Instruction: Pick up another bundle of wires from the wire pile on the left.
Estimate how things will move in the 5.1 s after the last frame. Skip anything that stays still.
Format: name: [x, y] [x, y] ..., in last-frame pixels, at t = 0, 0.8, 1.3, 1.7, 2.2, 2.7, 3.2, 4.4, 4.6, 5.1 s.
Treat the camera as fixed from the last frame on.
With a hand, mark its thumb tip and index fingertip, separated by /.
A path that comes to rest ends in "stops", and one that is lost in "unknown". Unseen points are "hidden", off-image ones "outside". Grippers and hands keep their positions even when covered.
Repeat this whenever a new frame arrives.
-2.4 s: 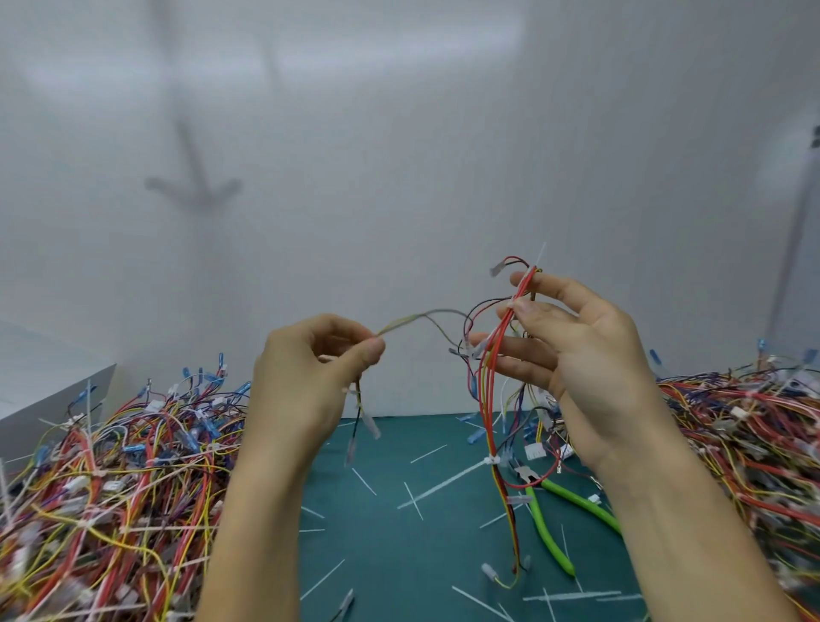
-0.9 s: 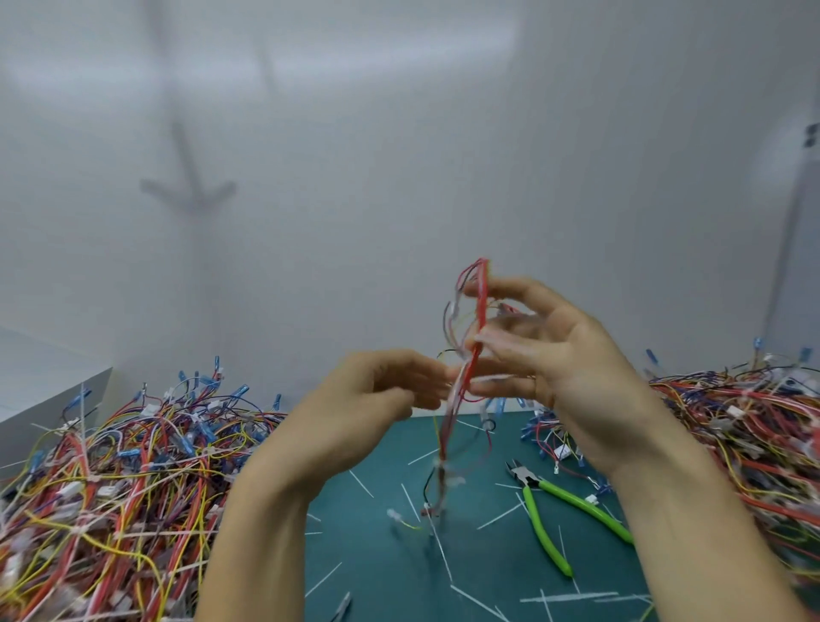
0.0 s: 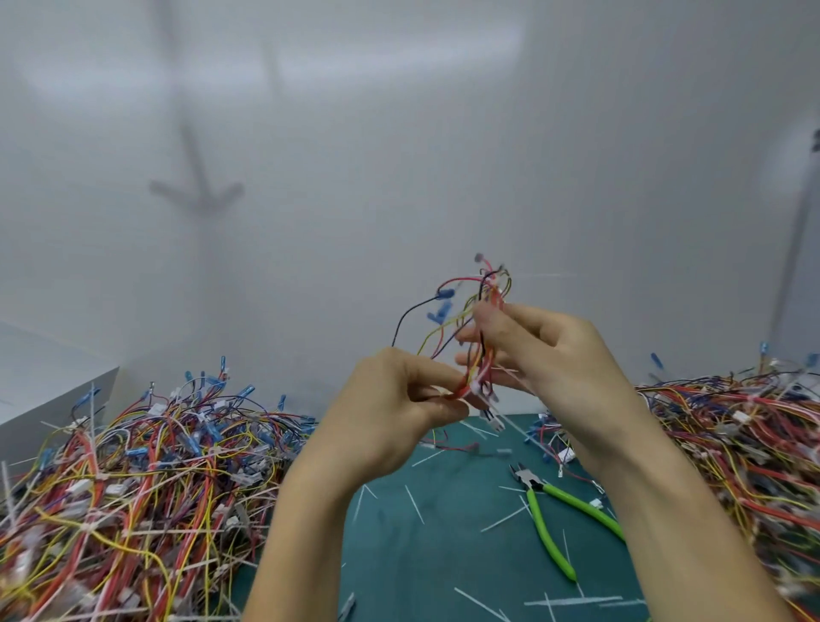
multicolored wire bundle with zip ties: [484, 346] [521, 344] [485, 372] [523, 344] [542, 335] [541, 335] [529, 331] [530, 335] [532, 337] [450, 364]
left hand: [465, 411]/[487, 401] [441, 335]/[443, 330] [397, 287]/[435, 277] [447, 355]/[458, 368] [443, 488]/[433, 486] [392, 421]/[396, 430] [378, 363]/[395, 368] [385, 374]/[397, 371] [367, 412]/[391, 356] [447, 307]/[454, 307]
right hand: [477, 308]/[456, 330] [522, 291]/[484, 270] [465, 341]/[449, 352] [524, 298]/[518, 285] [560, 283]/[554, 273] [572, 278]/[567, 272] [571, 277]/[559, 272] [566, 280]/[558, 265] [557, 285]/[554, 271] [446, 322]/[434, 298]

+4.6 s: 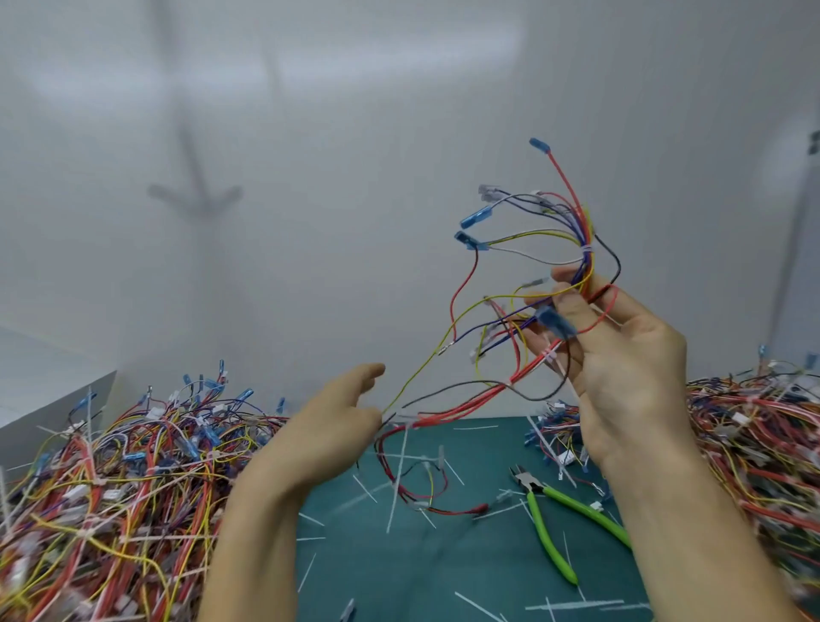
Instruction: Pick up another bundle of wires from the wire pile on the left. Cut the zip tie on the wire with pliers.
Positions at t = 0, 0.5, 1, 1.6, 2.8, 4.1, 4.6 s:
multicolored wire bundle with zip ties: [532, 340] [450, 367] [419, 374] [419, 382] [431, 389] [425, 374] [423, 374]
green-handled cutting pliers: [552, 508] [552, 508] [552, 508] [542, 529] [484, 351] [477, 384] [477, 388]
left hand: [366, 416]/[390, 359] [447, 310]/[454, 310] [416, 315]/[428, 331] [406, 327]/[410, 335] [437, 337]/[436, 343] [422, 302]/[435, 328] [418, 314]/[431, 321]
right hand: [556, 288]/[553, 274] [446, 326]/[434, 301] [419, 346]/[400, 354] [519, 480]/[530, 465] [483, 347]/[483, 375] [466, 339]/[461, 391] [459, 337]/[458, 390]

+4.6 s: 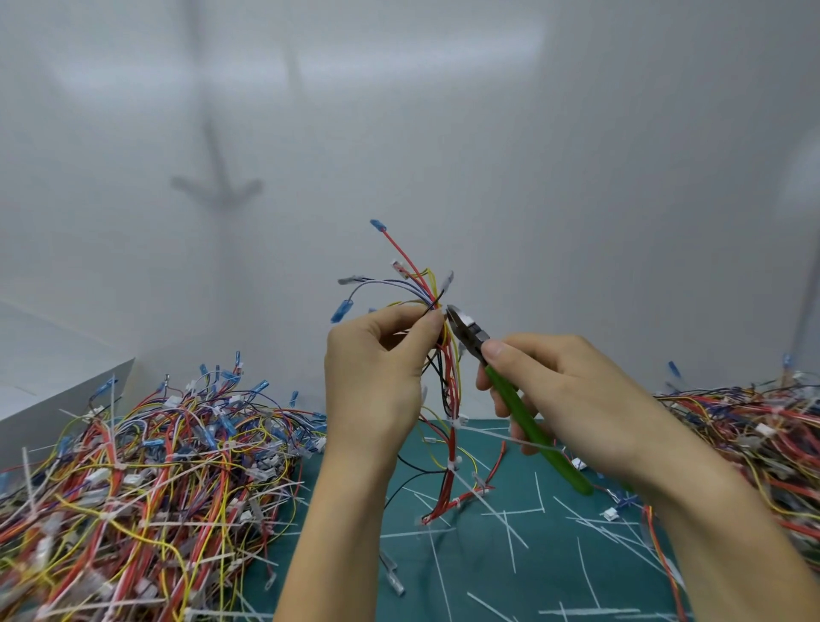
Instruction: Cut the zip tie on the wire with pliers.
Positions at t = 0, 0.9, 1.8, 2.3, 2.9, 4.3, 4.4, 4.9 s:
multicolored wire bundle with zip ties: [446, 372] [445, 372] [440, 367] [438, 370] [438, 370] [503, 363] [507, 363] [509, 354]
green-handled cutting pliers: [505, 387] [517, 392] [516, 394] [506, 393] [514, 391] [572, 319] [581, 315] [589, 306]
left hand: [442, 310]/[455, 318] [445, 316]/[454, 321] [439, 316]/[454, 315] [436, 322]/[448, 319] [437, 320]/[448, 320] [427, 314]/[451, 346] [429, 313]/[448, 351] [438, 272]/[454, 315]
right hand: [485, 336]/[481, 389] [488, 344]/[497, 398] [485, 348]/[495, 401] [475, 346]/[484, 400] [481, 349]/[497, 399] [504, 341]/[527, 320] [513, 335]/[536, 313] [516, 327]/[543, 305]

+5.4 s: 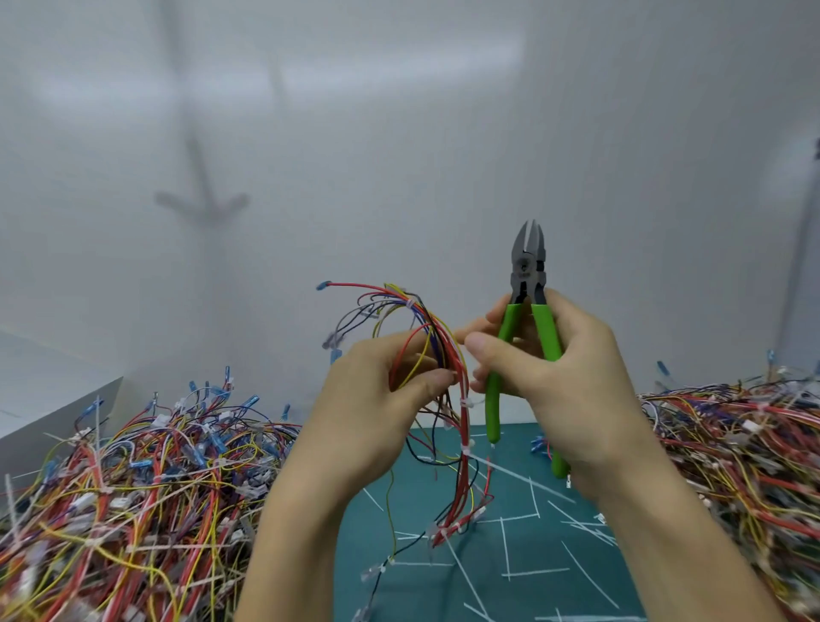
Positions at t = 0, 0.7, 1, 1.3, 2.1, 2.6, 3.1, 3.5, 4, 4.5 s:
multicolored wire bundle with zip ties: [455, 372] [428, 366] [424, 363] [424, 363] [427, 369] [431, 369] [435, 369] [439, 369] [443, 373] [446, 371]
green-handled cutting pliers: [529, 327] [538, 389] [501, 375] [491, 381] [490, 387] [496, 387] [502, 387] [506, 387] stops
left hand: [449, 374]/[468, 363] [405, 330]/[412, 326] [397, 327]/[409, 319] [401, 325]/[410, 320] [407, 338]/[413, 333] [416, 344]/[423, 335] [424, 345]/[430, 330] [430, 342]/[435, 325] [432, 340]/[440, 322] [425, 343]/[446, 324]
right hand: [469, 336]/[487, 321] [511, 328]/[507, 374] [466, 360]/[480, 392] [456, 365]/[473, 388] [452, 371]/[483, 403] [454, 371]/[476, 417] [461, 372]/[498, 412] [462, 368]/[496, 411] [463, 364]/[495, 410] [462, 367]/[489, 419]

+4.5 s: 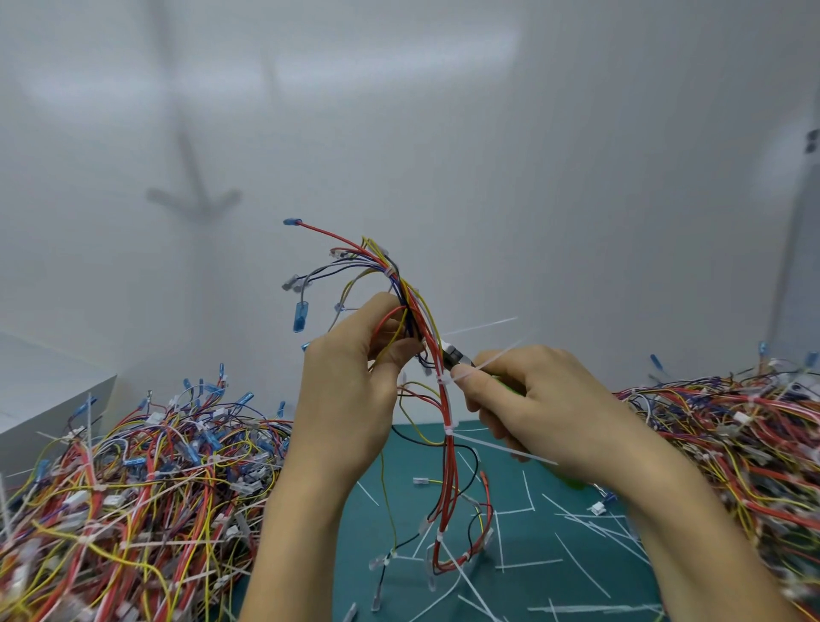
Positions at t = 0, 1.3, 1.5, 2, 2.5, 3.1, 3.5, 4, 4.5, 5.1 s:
multicolored wire bundle with zip ties: [437, 365] [431, 369] [439, 367] [451, 365] [428, 369] [433, 370] [433, 373] [426, 376] [423, 376] [435, 373]
green-handled cutting pliers: [500, 382] [515, 363] [509, 355] [511, 340] [492, 368] [474, 363] [467, 361] [454, 361] [451, 361] [456, 356]
left hand: [417, 338]/[437, 318] [407, 336]/[405, 326] [414, 341]/[380, 325] [440, 319]/[444, 332] [414, 322]/[420, 327] [414, 322]/[420, 330] [415, 325]/[421, 332] [412, 331]/[415, 338] [411, 333]/[415, 336] [415, 324]/[419, 335]
right hand: [453, 361]/[481, 413] [466, 357]/[461, 370] [448, 361]/[456, 359] [447, 346]/[473, 335] [478, 310]/[463, 366] [461, 345]/[461, 392] [458, 347]/[465, 401] [447, 351]/[472, 410] [447, 352]/[472, 412] [452, 343]/[481, 398]

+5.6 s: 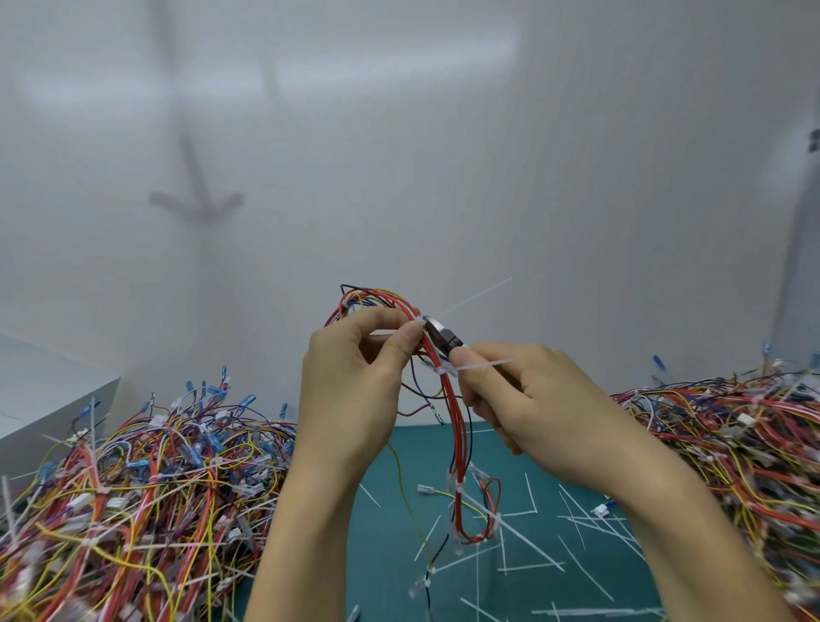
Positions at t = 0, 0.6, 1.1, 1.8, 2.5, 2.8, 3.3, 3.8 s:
multicolored wire bundle with zip ties: [441, 372] [440, 371] [443, 376] [439, 378] [452, 373] [488, 365] [456, 361] [420, 367]
green-handled cutting pliers: [456, 349] [456, 350] [459, 353] [500, 357] [513, 351] [542, 344] [517, 339] [463, 346]
left hand: [418, 316]/[425, 330] [419, 314]/[426, 326] [420, 319]/[427, 328] [418, 322]/[420, 336] [410, 337]/[431, 333] [400, 328]/[395, 310] [448, 324]/[468, 332] [401, 315]/[425, 326]
right hand: [452, 342]/[478, 403] [451, 341]/[473, 408] [456, 343]/[474, 413] [475, 301]/[457, 366] [445, 364]/[456, 367] [480, 349]/[485, 349] [454, 335]/[453, 342] [462, 339]/[462, 407]

